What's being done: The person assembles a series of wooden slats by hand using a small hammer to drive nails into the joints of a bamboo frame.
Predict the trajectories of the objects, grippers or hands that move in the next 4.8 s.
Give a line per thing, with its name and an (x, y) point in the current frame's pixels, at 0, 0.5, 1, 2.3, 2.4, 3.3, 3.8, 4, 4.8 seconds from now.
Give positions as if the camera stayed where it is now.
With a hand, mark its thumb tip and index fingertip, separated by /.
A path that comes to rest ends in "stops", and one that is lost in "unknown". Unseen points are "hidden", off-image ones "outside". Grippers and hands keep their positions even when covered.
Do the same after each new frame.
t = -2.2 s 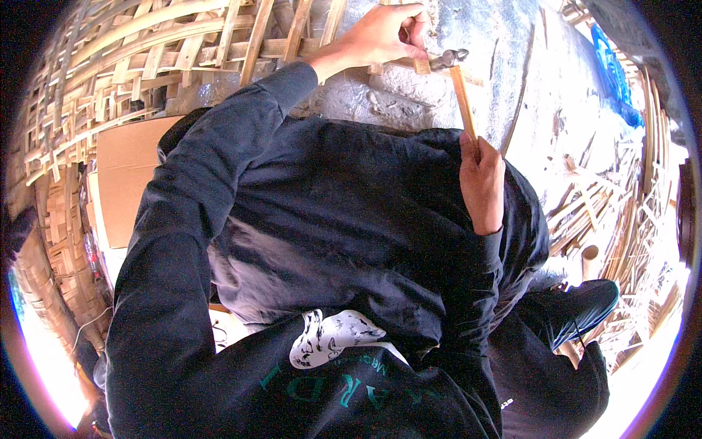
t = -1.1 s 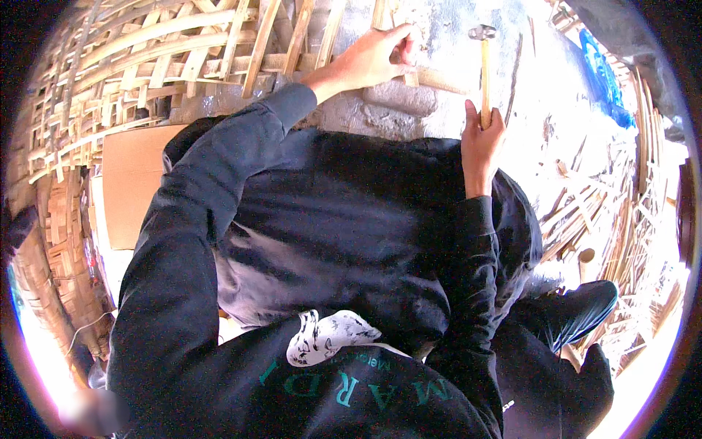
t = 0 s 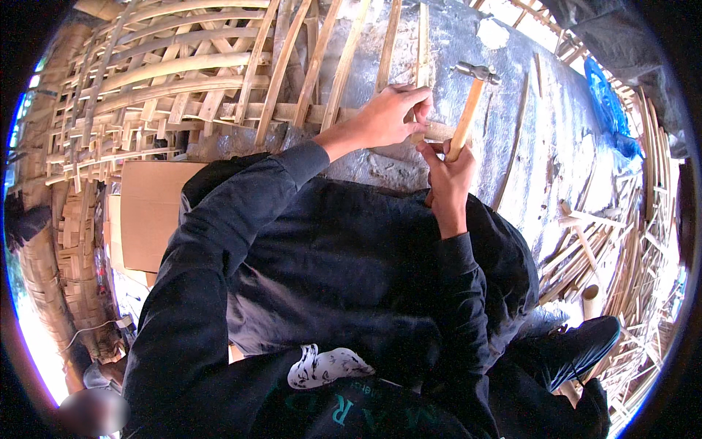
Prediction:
small hammer with wooden handle: (468, 109) (469, 113) (466, 108) (458, 114) (460, 113) (456, 116) stops
right hand: (419, 143)/(437, 149) (421, 146)/(440, 153) (421, 144)/(440, 152) (416, 150)/(435, 157) stops

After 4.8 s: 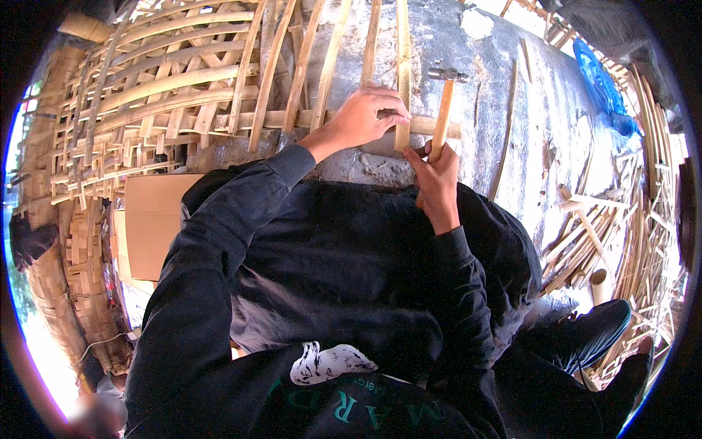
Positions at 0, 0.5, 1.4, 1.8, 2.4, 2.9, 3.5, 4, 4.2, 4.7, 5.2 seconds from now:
small hammer with wooden handle: (443, 111) (442, 111) (436, 117) (433, 118) (450, 119) (488, 130) hidden hidden hidden (476, 125) (477, 122)
translucent plastic container: hidden hidden hidden hidden hidden hidden (340, 6) (349, 9) (374, 12) (388, 9) (388, 9)
left hand: (408, 121)/(404, 119) (410, 121)/(398, 102) (411, 117)/(395, 102) (409, 113)/(391, 104) (409, 117)/(392, 105) (410, 120)/(393, 111) (412, 143)/(401, 132) (411, 149)/(404, 135) (408, 151)/(402, 136) (409, 145)/(398, 135) (411, 122)/(394, 113)
right hand: (405, 150)/(423, 155) (404, 149)/(423, 157) (410, 145)/(427, 155) (409, 142)/(425, 152) (433, 137)/(438, 151) (490, 154)/(504, 146) (408, 53)/(416, 20) (356, 36)/outside (380, 36)/(395, 5) (429, 46)/(438, 19) (488, 149)/(492, 142)

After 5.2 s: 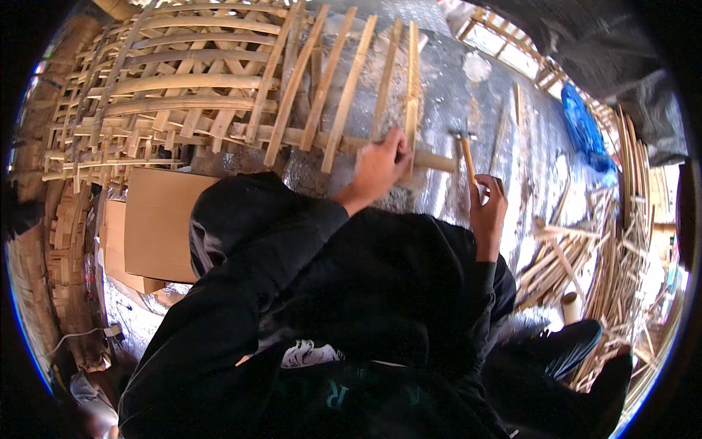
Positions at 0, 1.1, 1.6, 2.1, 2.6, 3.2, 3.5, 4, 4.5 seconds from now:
small hammer with wooden handle: (469, 161) (509, 164) (438, 183) (446, 181) (437, 183) (494, 196) (457, 186) (433, 183) (448, 179)
right hand: (476, 185)/(479, 178) (479, 198)/(477, 197) (439, 219)/(446, 225) (440, 220)/(445, 228) (437, 219)/(443, 226) (458, 220)/(455, 225) (444, 217)/(444, 224) (433, 216)/(436, 221) (435, 213)/(438, 218)

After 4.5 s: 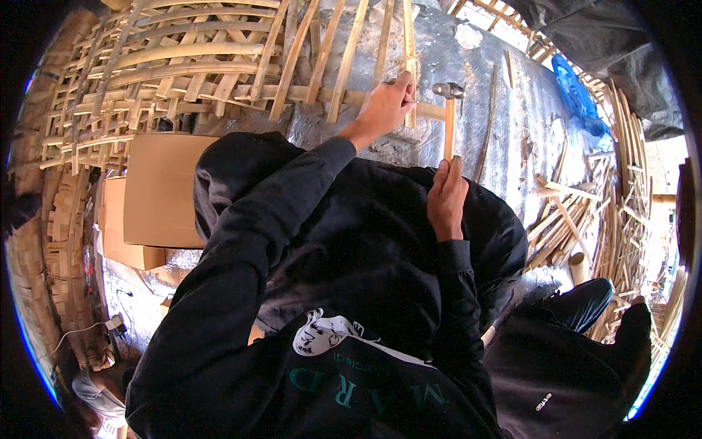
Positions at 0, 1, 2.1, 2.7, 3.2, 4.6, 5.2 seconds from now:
small hammer with wooden handle: (450, 123) (438, 125) (441, 122) (445, 123) (433, 125) (450, 98) (452, 99)
left hand: (412, 104)/(405, 90) (413, 123)/(411, 86) (417, 126)/(414, 83) (416, 126)/(415, 81) (416, 126)/(415, 81) (418, 127)/(406, 72) (418, 124)/(408, 76)
right hand: (440, 161)/(443, 166) (435, 162)/(439, 164) (434, 161)/(440, 164) (436, 161)/(440, 166) (434, 159)/(437, 164) (466, 123)/(472, 136) (466, 130)/(471, 140)

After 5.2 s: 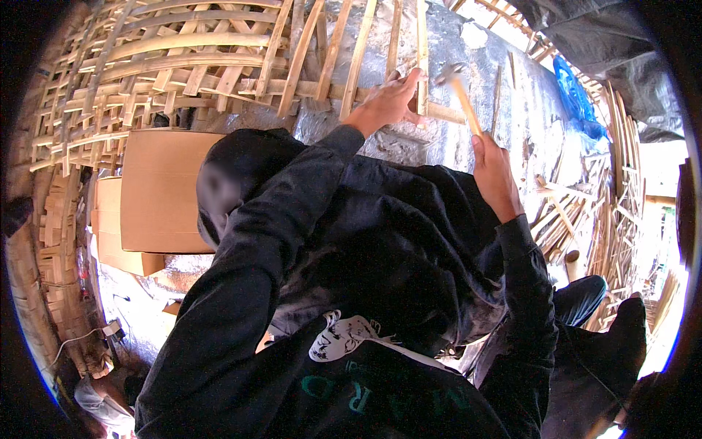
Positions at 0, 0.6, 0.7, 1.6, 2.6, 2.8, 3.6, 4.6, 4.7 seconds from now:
small hammer with wooden handle: (464, 102) (457, 106) (460, 93) (472, 98) (442, 108) (438, 107) (431, 103) (440, 101) (442, 102)
left hand: (426, 123)/(417, 75) (426, 126)/(417, 79) (424, 124)/(415, 77) (421, 119)/(413, 77) (417, 114)/(414, 106) (412, 113)/(412, 105) (405, 119)/(414, 111) (420, 137)/(432, 93) (419, 135)/(430, 91)
right hand: (477, 134)/(480, 143) (475, 133)/(479, 140) (475, 123)/(480, 131) (476, 130)/(479, 142) (423, 136)/(438, 149) (417, 136)/(433, 148) (414, 136)/(419, 136) (419, 132)/(425, 137) (425, 130)/(426, 138)

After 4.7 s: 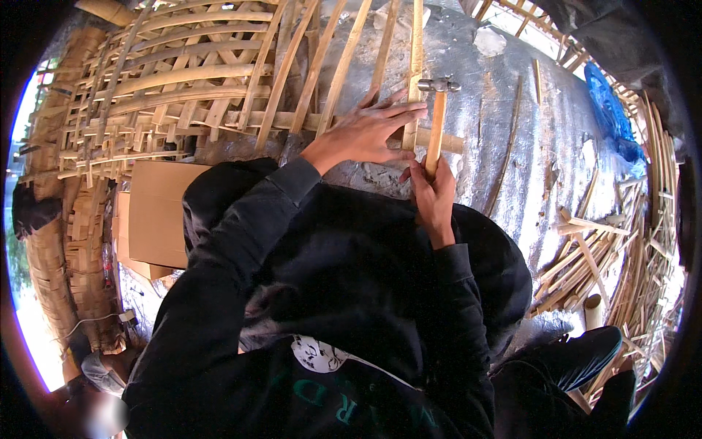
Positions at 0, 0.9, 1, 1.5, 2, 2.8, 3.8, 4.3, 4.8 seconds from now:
small hammer with wooden handle: (437, 123) (436, 164) (449, 160) (452, 158) (442, 154) (471, 131) (459, 124) (444, 144) (466, 122)
right hand: (415, 157)/(418, 166) (429, 204)/(436, 216) (431, 205)/(438, 216) (438, 203)/(445, 213) (442, 199)/(450, 207) (461, 186)/(470, 190) (464, 176)/(476, 178) stops

